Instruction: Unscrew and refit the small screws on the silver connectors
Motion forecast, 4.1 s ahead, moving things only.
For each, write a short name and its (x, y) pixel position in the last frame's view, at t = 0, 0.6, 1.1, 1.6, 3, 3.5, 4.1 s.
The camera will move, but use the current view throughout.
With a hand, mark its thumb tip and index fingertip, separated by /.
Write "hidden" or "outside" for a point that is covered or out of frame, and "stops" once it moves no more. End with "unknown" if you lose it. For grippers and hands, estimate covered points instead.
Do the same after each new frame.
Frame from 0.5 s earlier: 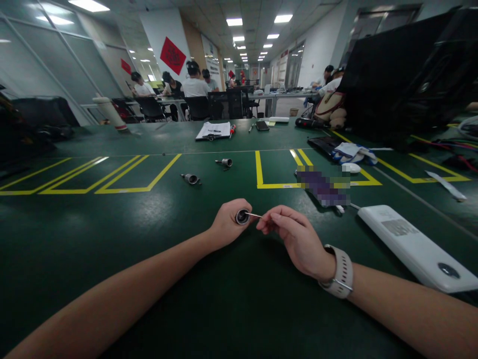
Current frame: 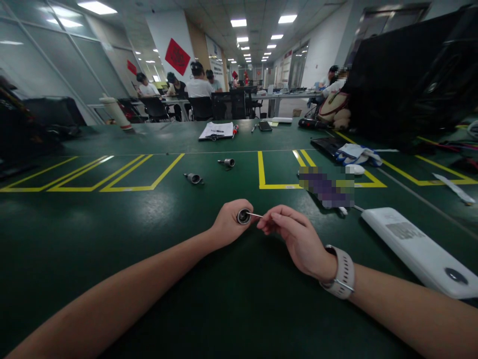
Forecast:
purple-handled screwdriver: (270, 219) (272, 220) (279, 227) (279, 223) (278, 223) (279, 224) (273, 218)
right hand: (273, 214)/(265, 220) (274, 214)/(264, 222) (274, 220)/(267, 235) (274, 217)/(267, 230) (271, 218)/(263, 230) (272, 217)/(264, 230) (276, 212)/(267, 223)

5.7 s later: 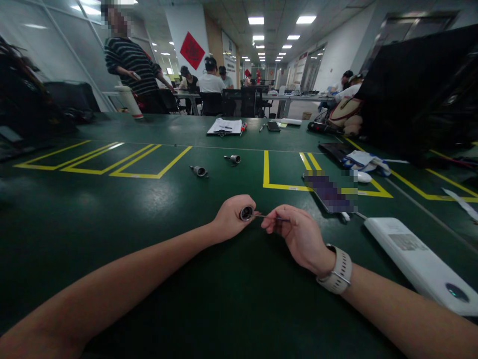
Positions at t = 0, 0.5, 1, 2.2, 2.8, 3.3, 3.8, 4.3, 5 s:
left hand: (260, 214)/(249, 218) (259, 210)/(248, 214) (259, 211)/(248, 214) (243, 209)/(245, 211) (246, 213)/(247, 218) stops
right hand: (276, 213)/(271, 219) (278, 210)/(271, 215) (274, 213)/(264, 222) (273, 216)/(266, 228) (268, 214)/(261, 222) (270, 215)/(263, 223) (275, 214)/(271, 224) (273, 215)/(269, 225) (278, 213)/(276, 225)

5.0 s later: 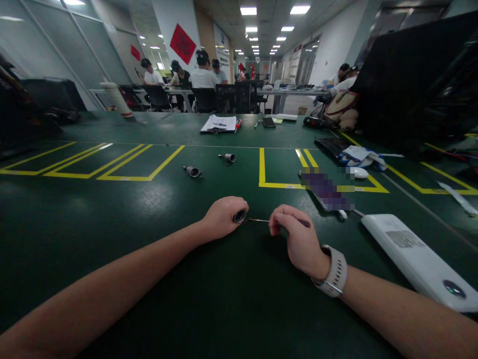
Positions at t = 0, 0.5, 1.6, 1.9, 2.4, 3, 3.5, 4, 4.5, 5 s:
purple-handled screwdriver: (279, 222) (281, 226) (277, 221) (279, 221) (283, 219) (269, 227) (268, 229) (268, 232) (271, 227) (272, 227)
right hand: (274, 215)/(272, 228) (272, 216)/(272, 235) (266, 211)/(268, 229) (268, 209)/(271, 228) (274, 206)/(274, 226) (257, 226)/(254, 233) (256, 230)/(253, 236) (257, 232)/(254, 240) (258, 224)/(257, 234) (259, 225)/(256, 235)

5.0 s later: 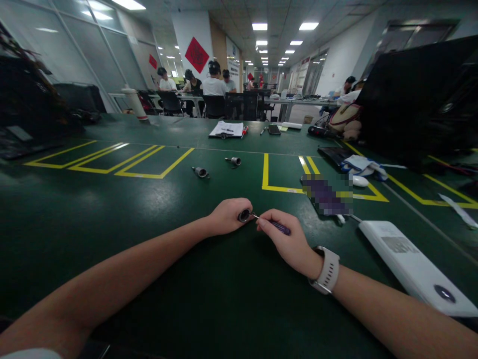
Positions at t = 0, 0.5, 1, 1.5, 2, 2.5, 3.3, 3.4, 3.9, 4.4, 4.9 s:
right hand: (260, 221)/(257, 230) (260, 221)/(257, 230) (259, 221)/(257, 229) (260, 221)/(258, 230) (266, 212)/(264, 221) (264, 220)/(259, 227) (261, 224)/(257, 232) (263, 219)/(259, 229) (265, 216)/(260, 225) (268, 209)/(264, 214) (268, 211)/(264, 216)

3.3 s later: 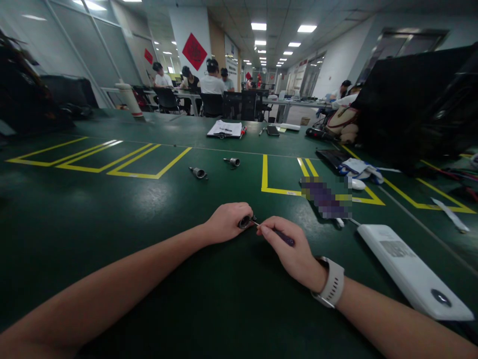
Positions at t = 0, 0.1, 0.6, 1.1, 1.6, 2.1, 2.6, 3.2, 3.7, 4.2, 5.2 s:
purple-handled screwdriver: (273, 231) (274, 228) (276, 223) (272, 219) (271, 221) (273, 221) (272, 220) (276, 217) (282, 210) (276, 225) (276, 229)
left hand: (252, 223)/(248, 224) (252, 223)/(247, 225) (254, 222)/(248, 221) (254, 221)/(247, 221) (255, 220)/(249, 219) (255, 221)/(248, 220) (253, 218)/(247, 217) stops
right hand: (263, 228)/(259, 236) (265, 223)/(261, 233) (267, 220)/(262, 229) (269, 212)/(266, 217) (269, 215)/(266, 220) (271, 214)/(267, 219) (271, 213)/(266, 217) (278, 211)/(274, 214) (277, 208)/(277, 210) (265, 219)/(261, 228) (264, 224)/(263, 237)

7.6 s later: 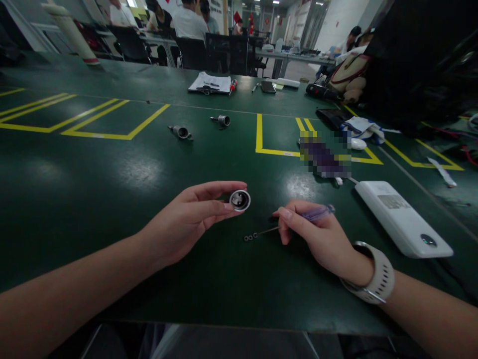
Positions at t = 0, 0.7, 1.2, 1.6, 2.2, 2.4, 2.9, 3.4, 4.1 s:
silver connector: (240, 200) (244, 209) (243, 218) (241, 216) (242, 216) (242, 206) (246, 204) (245, 208) (243, 219)
purple-handled screwdriver: (295, 221) (304, 250) (289, 264) (309, 248) (309, 242) (304, 236) (302, 248) (299, 269) (288, 270)
left hand: (236, 207)/(246, 187) (248, 220)/(251, 196) (248, 221)/(251, 210) (247, 217)/(249, 208) (247, 218)/(252, 206) (247, 216)/(248, 192) (252, 211)/(250, 191) (250, 216)/(251, 196) (249, 219)/(255, 205)
right hand: (280, 211)/(284, 235) (287, 255)/(279, 256) (269, 264)/(262, 262) (287, 251)/(276, 245) (294, 244)/(283, 239) (280, 230)/(280, 248) (275, 238)/(281, 261) (278, 260)/(268, 261) (264, 259)/(259, 259)

